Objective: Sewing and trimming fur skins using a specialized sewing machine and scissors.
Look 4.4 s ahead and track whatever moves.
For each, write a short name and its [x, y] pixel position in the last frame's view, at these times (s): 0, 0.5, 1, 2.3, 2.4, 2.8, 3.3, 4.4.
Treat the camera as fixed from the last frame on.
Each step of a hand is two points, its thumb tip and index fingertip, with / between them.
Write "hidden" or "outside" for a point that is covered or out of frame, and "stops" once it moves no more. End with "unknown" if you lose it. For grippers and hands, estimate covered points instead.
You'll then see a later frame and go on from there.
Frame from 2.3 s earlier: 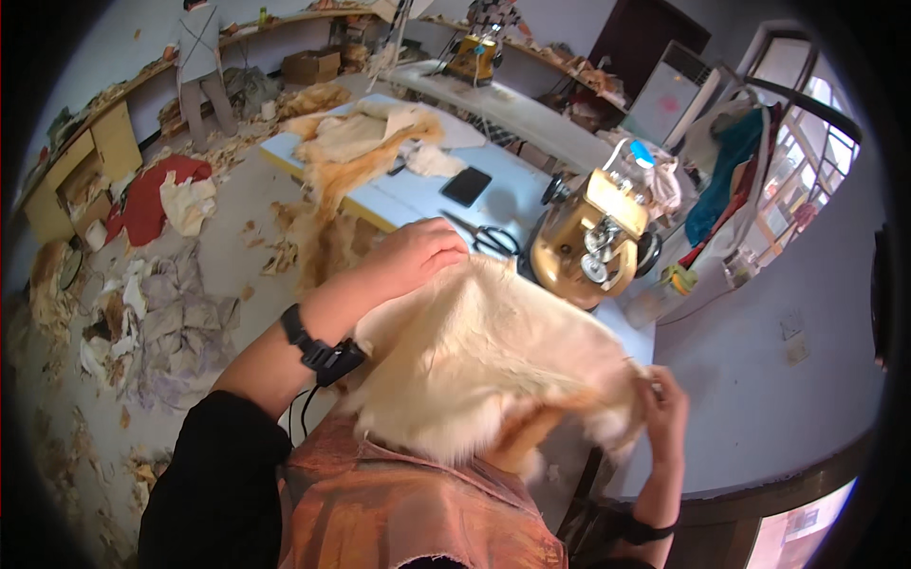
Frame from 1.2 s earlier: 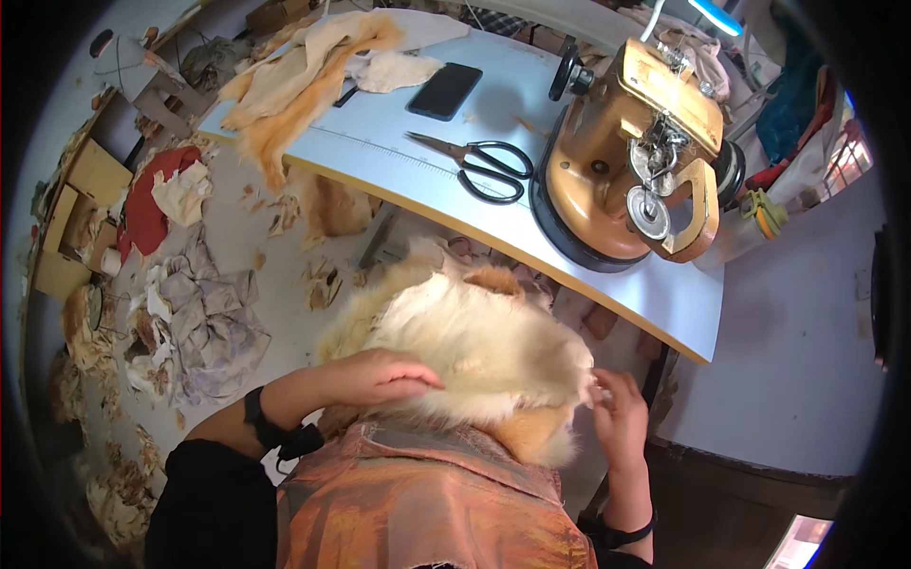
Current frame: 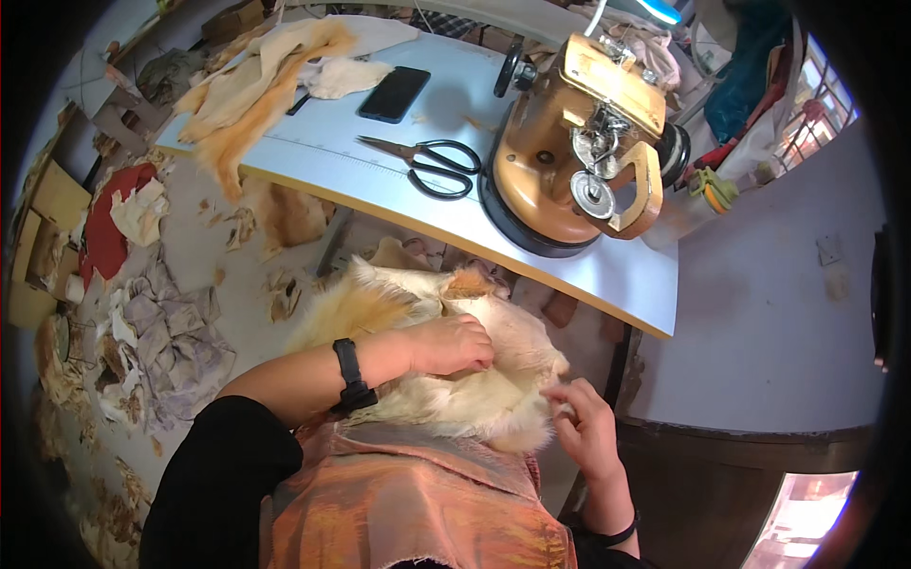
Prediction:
cream and tan fur pelt: [448, 363] [450, 359] [448, 346] [455, 338] [468, 334] [491, 288] [512, 239] [518, 230]
slim metal pointed tool: hidden hidden hidden [549, 409] [566, 383] [594, 293] hidden hidden
left hand: [478, 370]/[481, 364] [461, 330]/[468, 321] [400, 356]/[409, 331] [461, 350]/[470, 340] [470, 325]/[482, 312] [525, 233]/[519, 224] [544, 198]/[552, 179] [543, 183]/[555, 164]
right hand: [554, 414]/[547, 398] [514, 397]/[527, 382] [504, 404]/[507, 389] [525, 396]/[527, 378] [536, 373]/[537, 348] [562, 289]/[562, 269] [595, 247]/[594, 230] [601, 235]/[599, 220]

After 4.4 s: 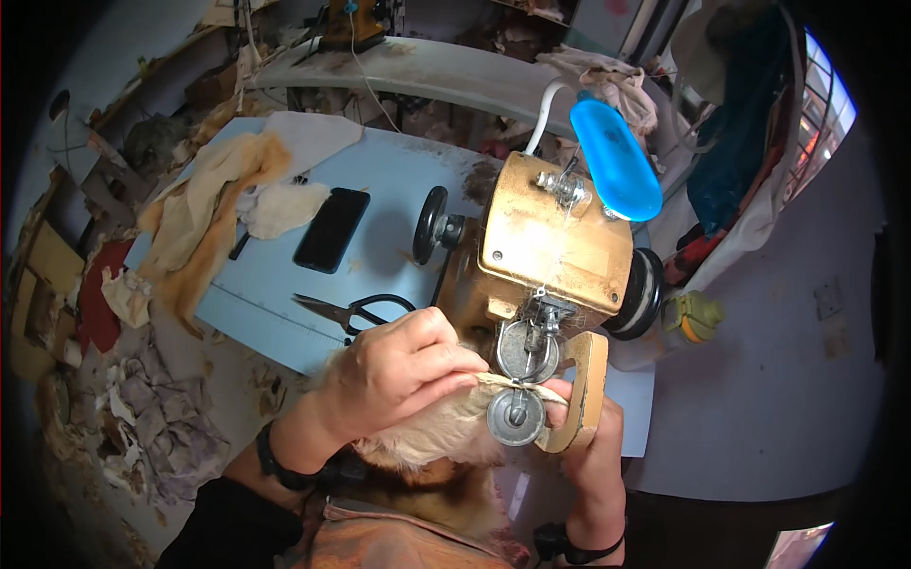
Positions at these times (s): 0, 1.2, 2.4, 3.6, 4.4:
cream and tan fur pelt: [444, 427] [458, 427] [467, 435] [464, 431] [469, 441]
slim metal pointed tool: hidden [615, 421] [649, 411] [660, 302] [636, 369]
left hand: [468, 380]/[479, 361] [456, 387]/[462, 370] [489, 389]/[485, 371] [469, 384]/[467, 366] [468, 386]/[468, 369]
right hand: [543, 406]/[544, 388] [589, 405]/[582, 394] [622, 387]/[624, 371] [647, 284]/[634, 299] [641, 302]/[636, 314]

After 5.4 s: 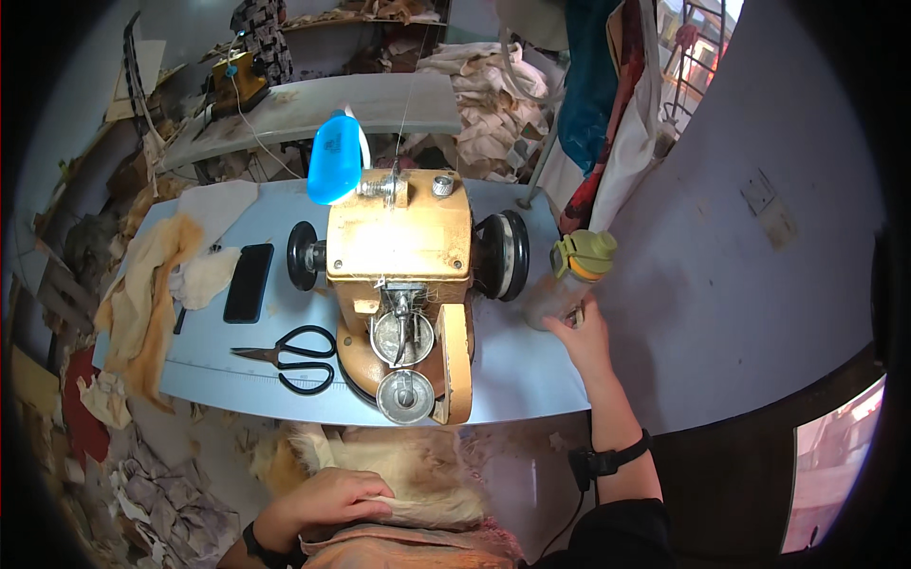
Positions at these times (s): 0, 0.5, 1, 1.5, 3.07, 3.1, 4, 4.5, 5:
cream and tan fur pelt: [399, 477] [403, 483] [378, 482] [376, 492] [334, 548] [334, 546] outside [385, 523] [366, 506]
slim metal pointed tool: [578, 316] [565, 305] [473, 495] [476, 490] outside outside hidden [596, 497] [391, 530]
clear water bottle with green lid: [567, 282] [563, 260] [561, 250] stops
left hand: [389, 513]/[388, 502] [388, 513]/[390, 499] [376, 513]/[382, 499] [378, 528]/[379, 506] outside outside outside [305, 523]/[309, 490] [334, 528]/[340, 498]
right hand: [544, 320]/[575, 289] [539, 306]/[567, 284] [445, 505]/[444, 486] [438, 494]/[430, 495] outside outside unknown

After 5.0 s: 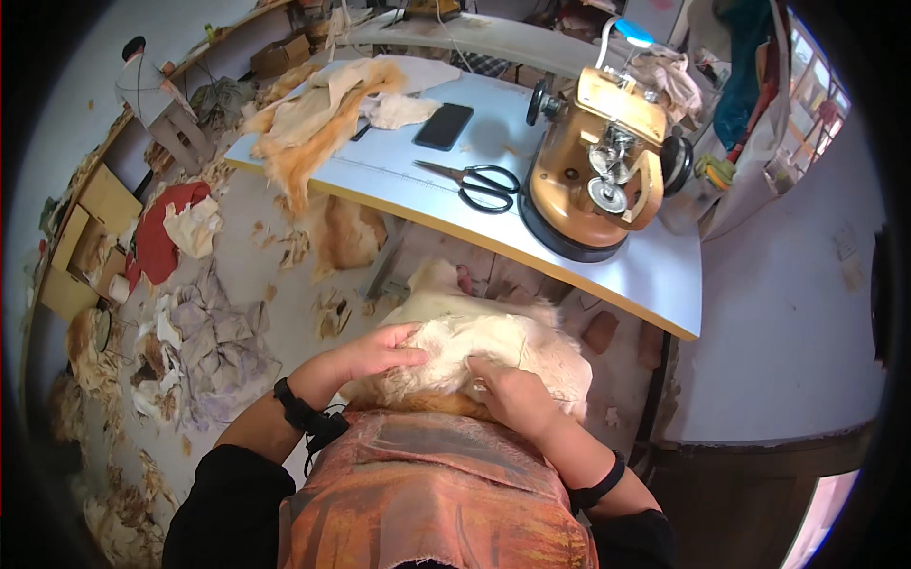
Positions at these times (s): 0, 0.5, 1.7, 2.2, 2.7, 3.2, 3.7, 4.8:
cream and tan fur pelt: [470, 349] [482, 333] [480, 338] [484, 337] stops
slim metal pointed tool: [481, 384] [564, 390] [563, 373] [506, 372] [512, 374] [510, 370] [541, 380] [522, 365]
left hand: [427, 359]/[443, 337] [460, 372]/[469, 365] [450, 338]/[446, 331] [447, 338]/[446, 332] [449, 340]/[449, 334] [449, 339]/[449, 333] [468, 366]/[473, 358] [477, 358]/[480, 335]
right hand: [486, 389]/[468, 361] [496, 393]/[498, 373] [597, 360]/[563, 366] [502, 382]/[503, 373] [519, 374]/[510, 376] [515, 369]/[506, 373] [514, 355]/[513, 360] [513, 376]/[520, 363]

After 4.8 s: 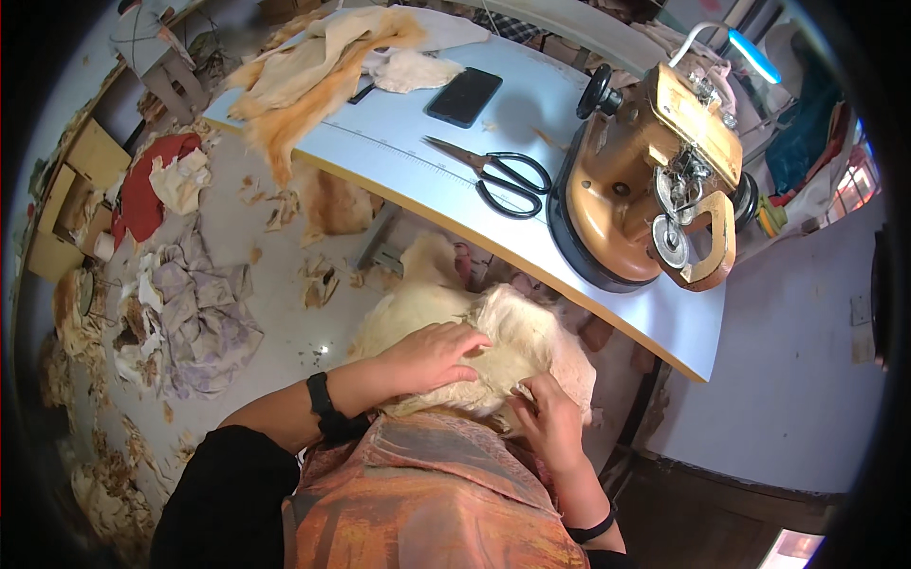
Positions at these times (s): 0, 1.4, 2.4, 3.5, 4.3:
cream and tan fur pelt: [487, 346] [484, 350] [466, 341] [481, 355] [481, 350]
black-handled scissors: [490, 171] [490, 171] [496, 232] [546, 430] [537, 428]
slim metal pointed tool: [524, 391] [514, 401] [530, 238] [640, 432] [626, 434]
left hand: [475, 376]/[481, 349] [483, 390]/[487, 381] [482, 392]/[484, 380] [487, 401]/[483, 390] [482, 402]/[485, 390]
right hand: [512, 401]/[522, 388] [510, 407]/[515, 394] [526, 269]/[540, 248] [555, 451]/[575, 432] [534, 452]/[562, 432]

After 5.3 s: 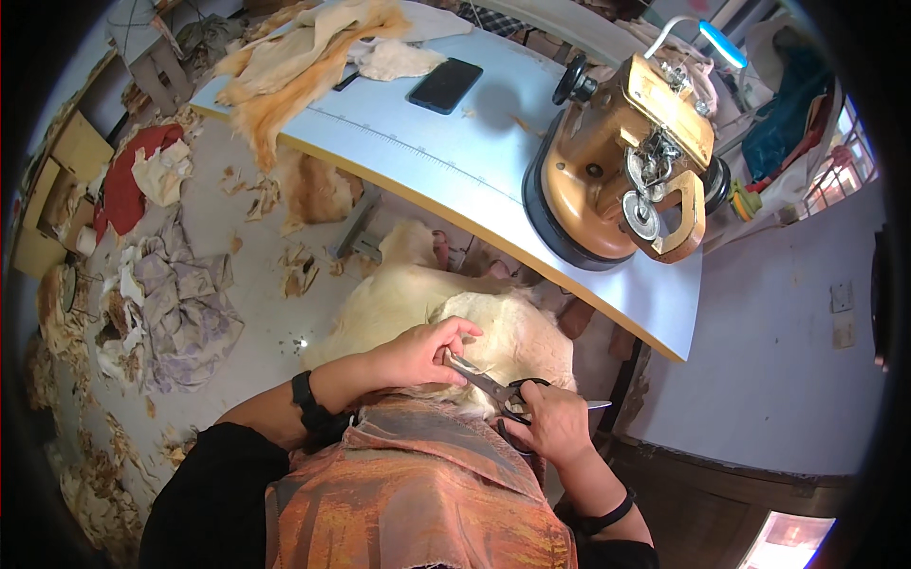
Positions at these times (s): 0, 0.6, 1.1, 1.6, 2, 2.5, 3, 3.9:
cream and tan fur pelt: [470, 334] [450, 318] [448, 311] [483, 331] [523, 328] [572, 228] [587, 221] [585, 228]
black-handled scissors: [501, 394] [512, 241] [487, 155] stops
slim metal pointed tool: [591, 404] [532, 258] [547, 222] [522, 385] [596, 339] hidden hidden hidden
left hand: [461, 387]/[478, 335] [455, 382]/[472, 353] [455, 375]/[462, 363] [473, 366]/[478, 354] [541, 300]/[552, 289] [593, 194]/[604, 181] [586, 193]/[604, 178] [597, 194]/[605, 179]
right hand: [501, 421]/[526, 399] [506, 266]/[501, 261] [519, 227]/[520, 197] [504, 384]/[520, 372] [575, 339]/[581, 323] [634, 241]/[637, 226] [634, 241]/[637, 227] [644, 261]/[648, 250]

